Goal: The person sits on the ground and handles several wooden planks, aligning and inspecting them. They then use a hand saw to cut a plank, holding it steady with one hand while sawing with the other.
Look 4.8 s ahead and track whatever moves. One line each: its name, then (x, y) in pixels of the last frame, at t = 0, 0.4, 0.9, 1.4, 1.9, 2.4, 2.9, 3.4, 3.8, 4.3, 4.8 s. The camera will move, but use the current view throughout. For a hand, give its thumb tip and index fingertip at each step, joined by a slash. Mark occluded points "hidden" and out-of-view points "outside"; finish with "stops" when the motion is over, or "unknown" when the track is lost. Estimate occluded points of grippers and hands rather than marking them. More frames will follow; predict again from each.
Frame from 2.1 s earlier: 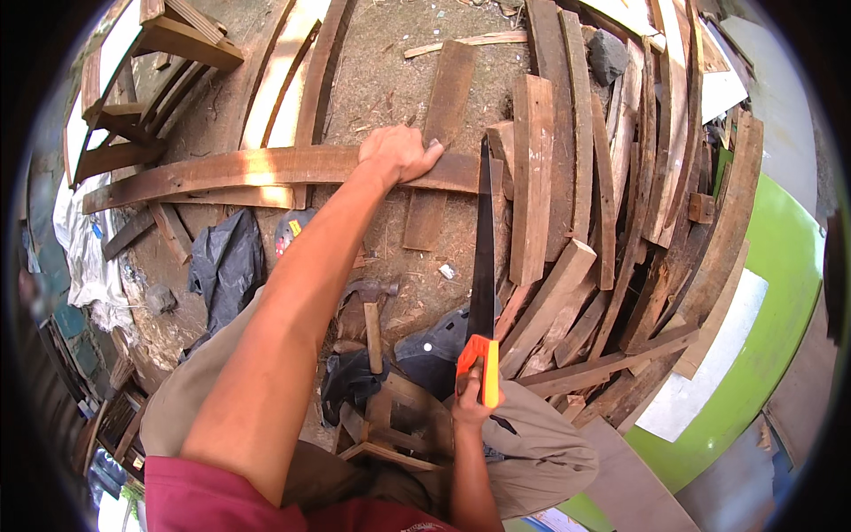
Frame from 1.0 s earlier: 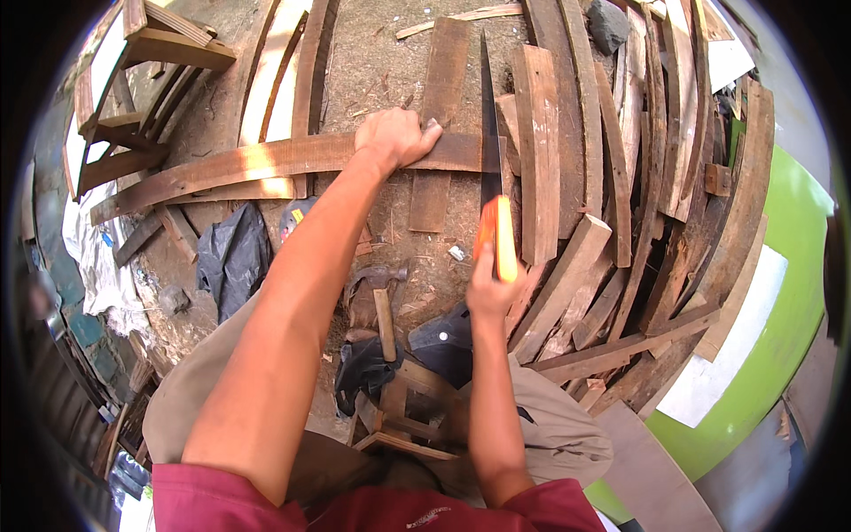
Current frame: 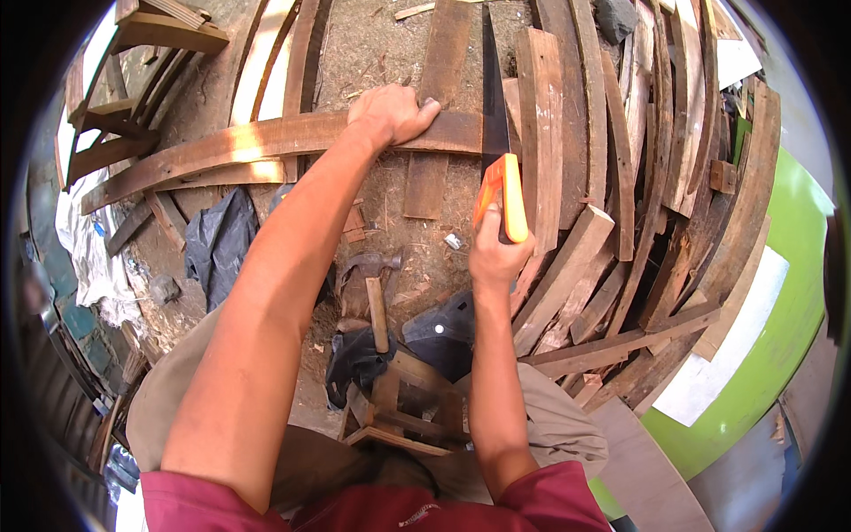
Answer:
hand saw with orange and yellow handle: (496, 133) (492, 164) (498, 155) (494, 123) (489, 145) (488, 134) (495, 170) (492, 287) (490, 192) (490, 212) (491, 249)
right hand: (490, 224)/(480, 237) (487, 245)/(479, 260) (492, 242)/(480, 258) (485, 215)/(480, 233) (485, 234)/(476, 247) (482, 223)/(479, 233) (488, 254)/(482, 269) (486, 359)/(482, 353) (486, 278)/(480, 286) (485, 290)/(481, 303) (481, 324)/(475, 324)

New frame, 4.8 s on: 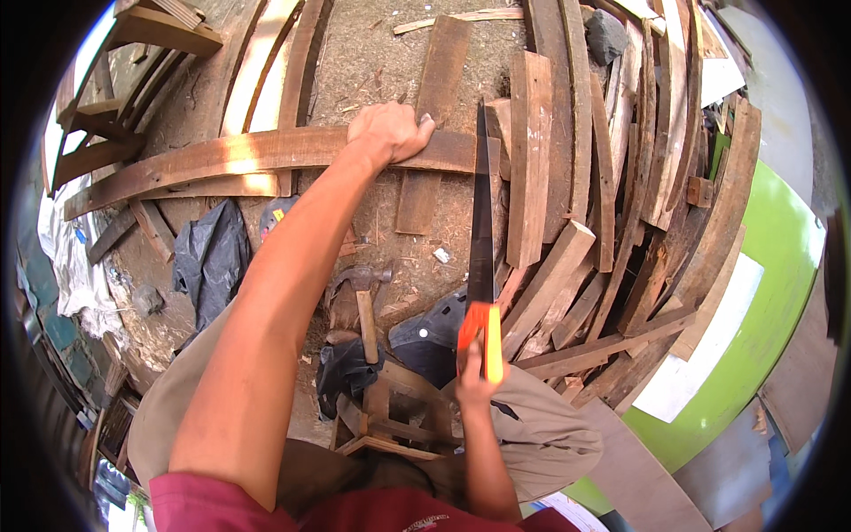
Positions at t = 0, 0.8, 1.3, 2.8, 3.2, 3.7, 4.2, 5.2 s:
hand saw with orange and yellow handle: (481, 263) (485, 192) (484, 192) (539, 267) (545, 257) (574, 270) (551, 257) (534, 216)
long brown wooden plank: (285, 148) (288, 144) (286, 144) (287, 135) (289, 148) (297, 158) (349, 130) (353, 136)
left hand: (428, 121)/(397, 131) (430, 118)/(399, 126) (429, 116)/(398, 124) (434, 106)/(400, 113) (442, 127)/(392, 129) (432, 131)/(392, 130) (505, 122)/(478, 124) (507, 130)/(477, 138)
right hand: (472, 335)/(466, 335) (477, 276)/(469, 287) (469, 277)/(465, 281) (513, 340)/(505, 349) (507, 325)/(499, 325) (536, 343)/(518, 337) (521, 319)/(515, 323) (514, 288)/(508, 292)

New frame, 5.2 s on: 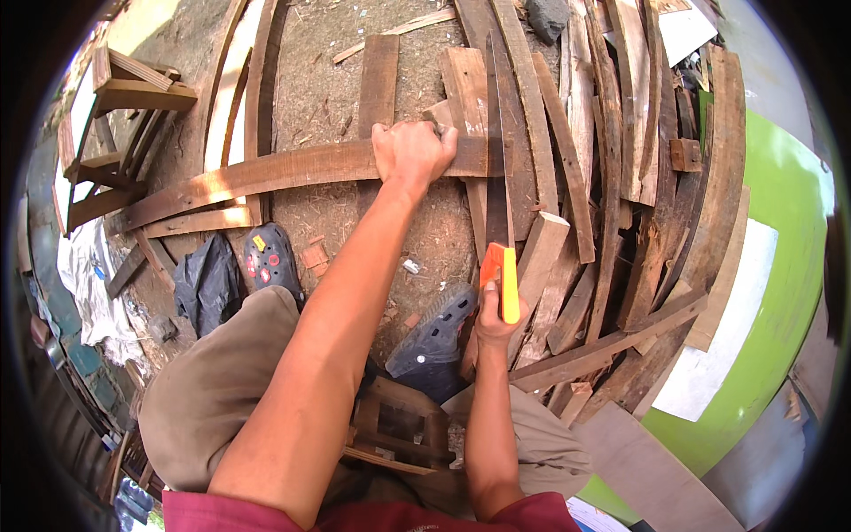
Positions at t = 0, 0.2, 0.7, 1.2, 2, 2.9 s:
hand saw with orange and yellow handle: (497, 213) (487, 235) (483, 262) (490, 279) (494, 256) (499, 184)
right hand: (486, 290)/(482, 296) (472, 310)/(470, 314) (469, 323)/(471, 325) (476, 339)/(481, 321) (476, 318)/(475, 322) (480, 259)/(479, 272)

